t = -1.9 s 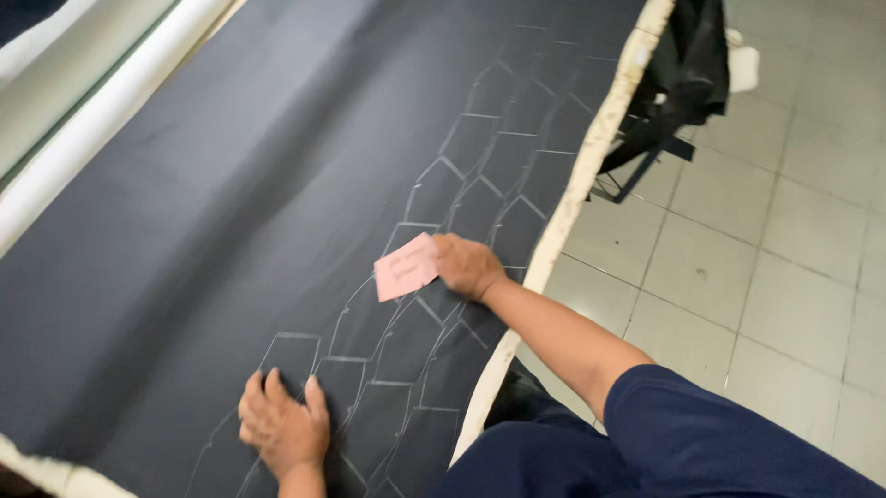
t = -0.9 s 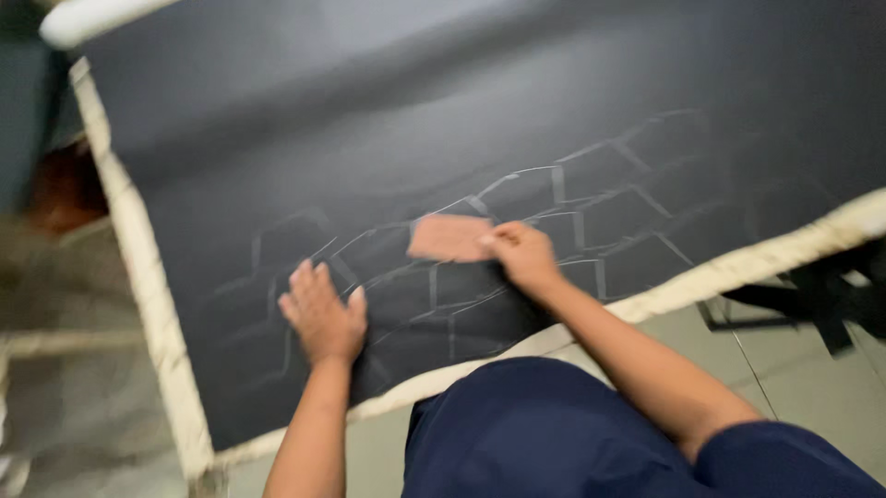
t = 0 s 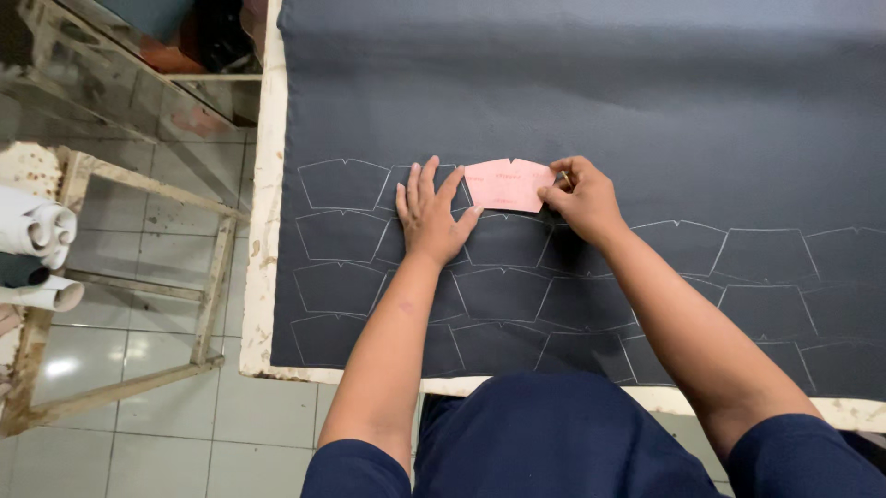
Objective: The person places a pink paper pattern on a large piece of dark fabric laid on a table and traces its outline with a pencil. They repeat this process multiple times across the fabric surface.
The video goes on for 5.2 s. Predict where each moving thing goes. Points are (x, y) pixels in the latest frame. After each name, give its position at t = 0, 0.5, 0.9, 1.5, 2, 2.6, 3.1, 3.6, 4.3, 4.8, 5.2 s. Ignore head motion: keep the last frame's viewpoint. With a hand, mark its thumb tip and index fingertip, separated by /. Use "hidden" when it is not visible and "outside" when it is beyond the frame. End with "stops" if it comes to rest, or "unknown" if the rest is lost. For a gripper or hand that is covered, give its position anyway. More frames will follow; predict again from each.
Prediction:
short pencil: (566, 178) (560, 181) (562, 184) (565, 187) (564, 188) (563, 191) (516, 189) (466, 186) (460, 177) (478, 162) (514, 157)
left hand: (479, 212)/(460, 170) (477, 212)/(460, 171) (477, 214)/(459, 173) (472, 215)/(459, 174) (473, 215)/(460, 175) (474, 215)/(460, 174) (521, 231)/(520, 205) (530, 223)/(514, 191) (524, 227)/(518, 201) stops
right hand: (543, 189)/(555, 167) (539, 192)/(550, 170) (545, 194)/(555, 169) (534, 208)/(557, 172) (534, 209)/(555, 174) (534, 209)/(555, 177) (513, 158)/(515, 154) (460, 192)/(466, 185) (455, 182)/(463, 176) (478, 157)/(483, 156) (513, 154)/(519, 154)

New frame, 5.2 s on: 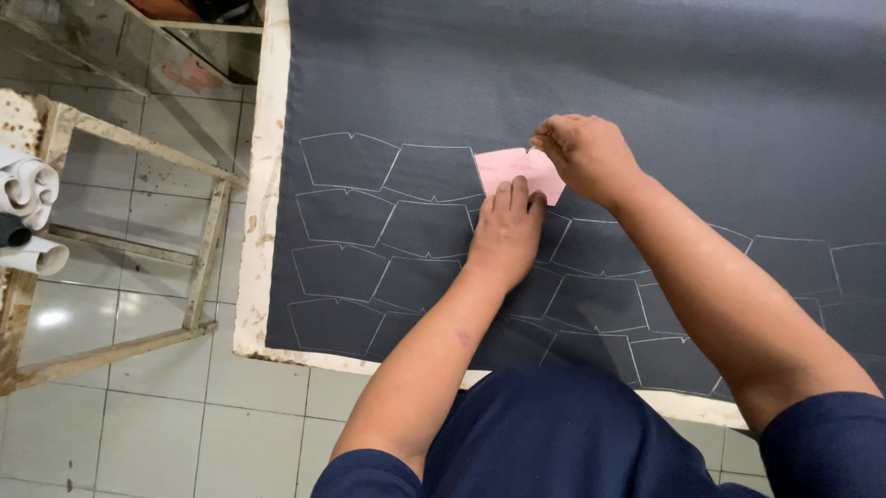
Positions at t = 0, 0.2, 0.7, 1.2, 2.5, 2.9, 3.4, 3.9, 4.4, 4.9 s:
pink paper pattern: (522, 174) (522, 174) (522, 174) (522, 174) (522, 174) (522, 175) (615, 169) (616, 187) (610, 187) (606, 190)
short pencil: (534, 142) (536, 141) (538, 143) (576, 152) (507, 201) (560, 200) (622, 199) (681, 199) (672, 199) (667, 201)
left hand: (532, 216)/(535, 194) (529, 217)/(535, 195) (526, 219)/(539, 193) (525, 216)/(539, 185) (514, 138)/(525, 172) (519, 209)/(517, 180) (517, 207)/(504, 158) (521, 209)/(507, 164) (553, 211)/(553, 198) (551, 211)/(550, 206)
right hand: (534, 140)/(540, 139) (537, 139)/(541, 136) (546, 139)/(543, 137) (578, 148)/(581, 144) (510, 202)/(509, 195) (543, 197)/(576, 160) (654, 190)/(664, 187) (647, 203)/(661, 189) (638, 203)/(649, 188) (634, 205)/(648, 192)

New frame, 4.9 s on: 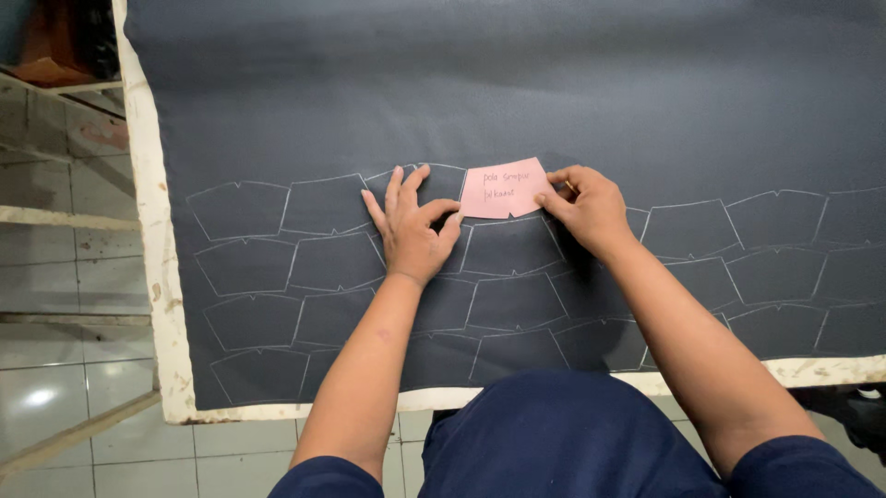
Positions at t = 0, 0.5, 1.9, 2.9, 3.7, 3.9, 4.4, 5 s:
short pencil: (570, 187) hidden (552, 151) (477, 161) (548, 167) (563, 194) (537, 211) (519, 217)
left hand: (458, 219)/(457, 214) (458, 217)/(458, 214) (535, 239)/(527, 202) (534, 241)/(528, 202) (520, 213)/(532, 198) (526, 198)/(533, 194) (536, 159)/(525, 189) (535, 157)/(525, 203)
right hand: (540, 196)/(553, 180) (538, 195)/(555, 191) (544, 136)/(543, 142) (476, 154)/(481, 152) (548, 161)/(554, 162) (564, 189)/(568, 187) (537, 212)/(539, 206) (522, 221)/(523, 214)

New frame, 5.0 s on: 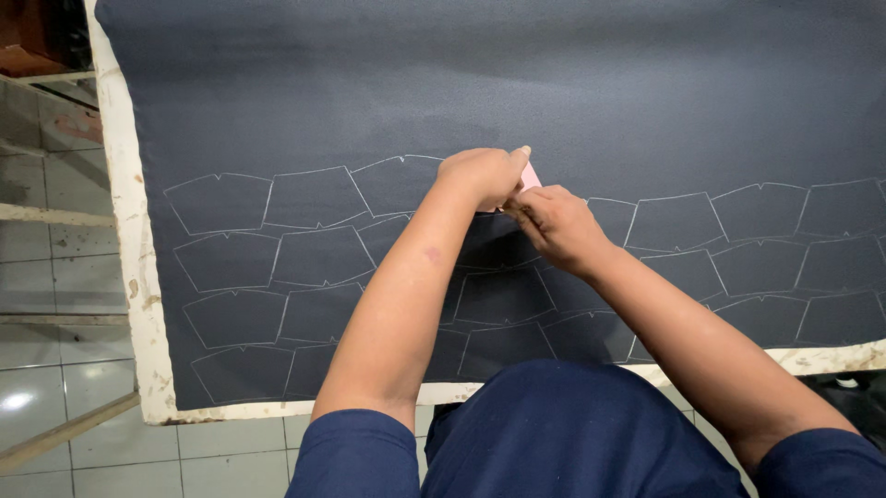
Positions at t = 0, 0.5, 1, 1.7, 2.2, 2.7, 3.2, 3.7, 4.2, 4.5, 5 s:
pink paper pattern: (498, 184) (498, 184) (498, 184) (498, 182) (546, 185) (575, 165) stops
short pencil: (507, 210) (505, 208) (460, 210) hidden hidden hidden hidden hidden (635, 146) stops
left hand: (522, 149)/(513, 196) (518, 147)/(509, 191) (504, 148)/(500, 185) (478, 206)/(462, 160) (496, 205)/(507, 194) (530, 194)/(521, 150) (528, 192)/(525, 163) (531, 190)/(521, 161) (538, 193)/(519, 161) stops
right hand: (510, 214)/(511, 207) (505, 215)/(509, 209) (468, 218)/(460, 208) (515, 205)/(521, 150) (579, 178)/(577, 163) (620, 156)/(623, 142) (614, 149)/(610, 142) stops

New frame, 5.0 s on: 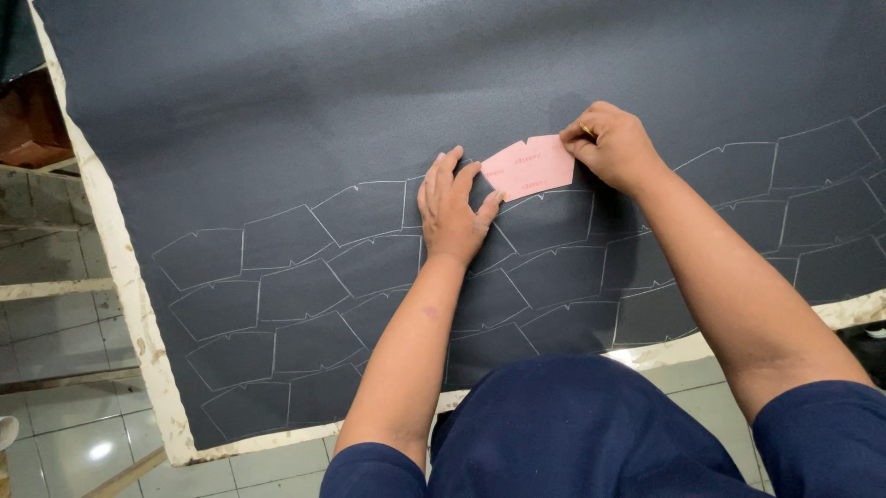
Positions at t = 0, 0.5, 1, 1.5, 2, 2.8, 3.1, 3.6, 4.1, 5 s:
short pencil: (588, 133) (574, 123) (495, 185) (480, 160) (522, 134) (549, 125) (587, 122) (584, 158) (576, 185) hidden
left hand: (500, 196)/(477, 165) (540, 206)/(533, 191) (561, 209)/(546, 169) (560, 212)/(546, 177) (548, 204)/(539, 173) (548, 206)/(542, 175) (546, 210)/(546, 176) (528, 186)/(547, 180) (518, 186)/(527, 175) (525, 217)/(534, 178)
right hand: (568, 142)/(564, 138) (560, 132)/(558, 121) (492, 187)/(507, 188) (473, 164)/(482, 159) (506, 139)/(514, 136) (537, 126)/(544, 125) (576, 120)/(582, 119) (587, 148)/(589, 150) (576, 183)/(577, 180) (554, 182)/(571, 132)

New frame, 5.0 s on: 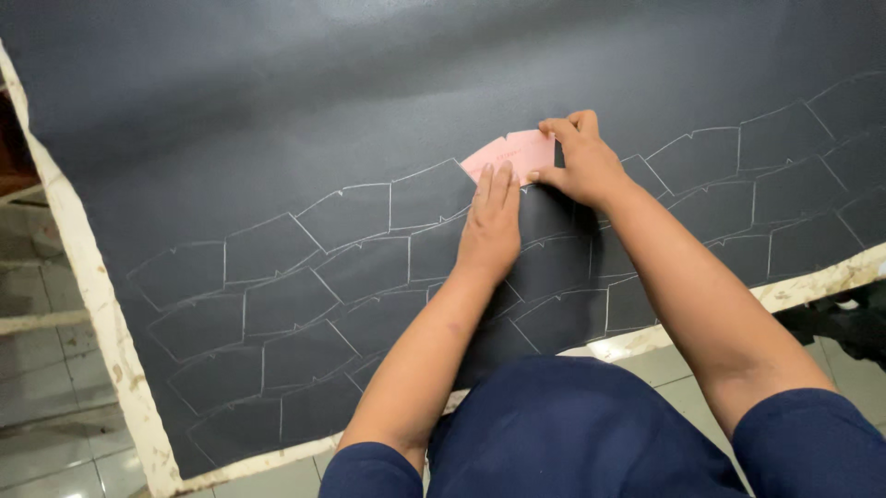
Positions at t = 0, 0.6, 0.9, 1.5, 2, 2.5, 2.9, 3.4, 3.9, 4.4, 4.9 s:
pink paper pattern: (511, 160) (599, 136) (625, 144) (583, 139) (581, 143) stops
short pencil: hidden hidden (701, 113) hidden hidden hidden hidden (632, 70) (558, 136) (549, 126) (565, 113)
left hand: (509, 214)/(515, 175) (523, 234)/(502, 197) (518, 233)/(500, 198) (556, 181)/(544, 173) (549, 178)/(545, 177) (548, 178)/(545, 177) (549, 176)/(546, 177) (598, 181)/(591, 150) (612, 183)/(591, 148) (614, 182)/(594, 150) (619, 189)/(616, 145)
right hand: (534, 178)/(548, 129) (643, 138)/(644, 127) (667, 136)/(673, 110) (620, 125)/(627, 125) (616, 128)/(624, 130) (615, 129)/(624, 130) (616, 129)/(626, 132) (631, 66)/(620, 78) (556, 135)/(552, 140) (548, 128)/(546, 125) (566, 112)/(565, 111)

